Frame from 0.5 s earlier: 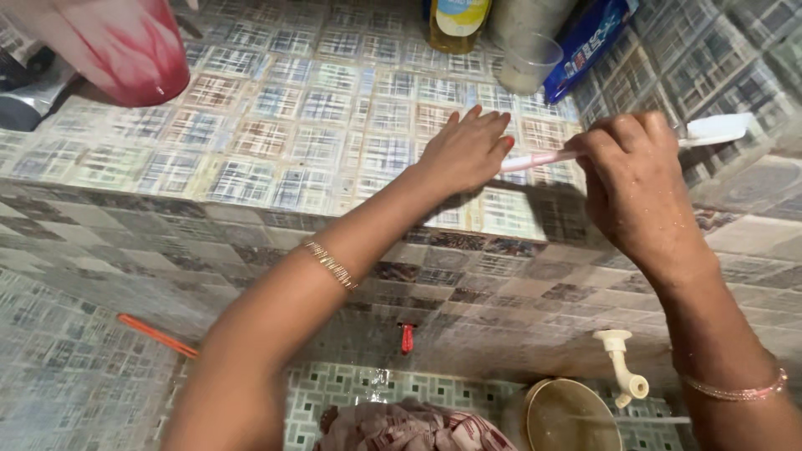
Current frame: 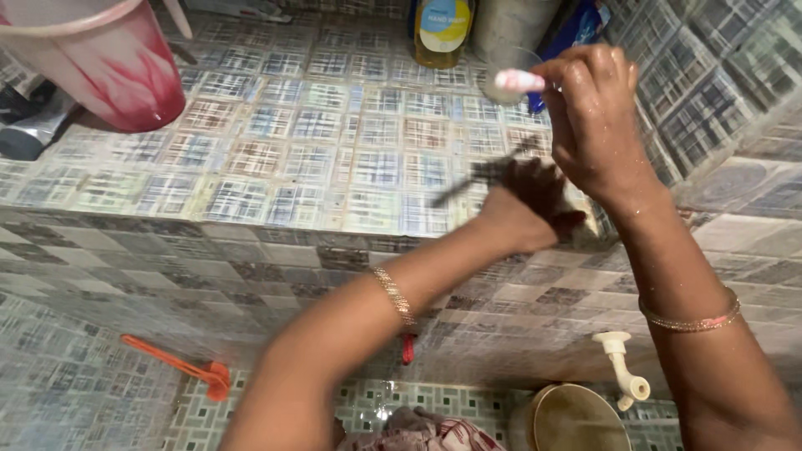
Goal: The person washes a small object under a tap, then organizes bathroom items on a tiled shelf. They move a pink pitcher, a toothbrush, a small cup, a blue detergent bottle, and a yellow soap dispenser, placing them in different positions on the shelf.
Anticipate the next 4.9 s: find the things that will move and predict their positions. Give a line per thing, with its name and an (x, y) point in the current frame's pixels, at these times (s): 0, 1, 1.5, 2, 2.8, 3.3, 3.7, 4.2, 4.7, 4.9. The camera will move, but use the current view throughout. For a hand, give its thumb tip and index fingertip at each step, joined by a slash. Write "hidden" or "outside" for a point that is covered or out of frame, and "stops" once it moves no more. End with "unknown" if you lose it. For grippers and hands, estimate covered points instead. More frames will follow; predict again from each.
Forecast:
pink and white toothbrush: (541, 83) (560, 172) (546, 168) (533, 164) (533, 164) (533, 164) (533, 164) (533, 164) (533, 164) hidden
white and green tube with grey cap: (40, 124) (40, 124) (40, 124) (57, 112) outside (208, 88) (364, 117) (619, 296) outside outside
left hand: (576, 217)/(555, 189) (460, 139)/(446, 112) (187, 66)/(180, 83) (74, 143)/(35, 115) outside (119, 36)/(132, 16) (297, 55)/(308, 11) (612, 261)/(638, 200) outside outside
right hand: (546, 89)/(541, 78) (549, 180)/(541, 157) (443, 133)/(465, 134) (244, 109)/(246, 90) (30, 146)/(27, 121) (216, 91)/(228, 87) (380, 120)/(380, 119) (578, 377)/(646, 309) outside outside

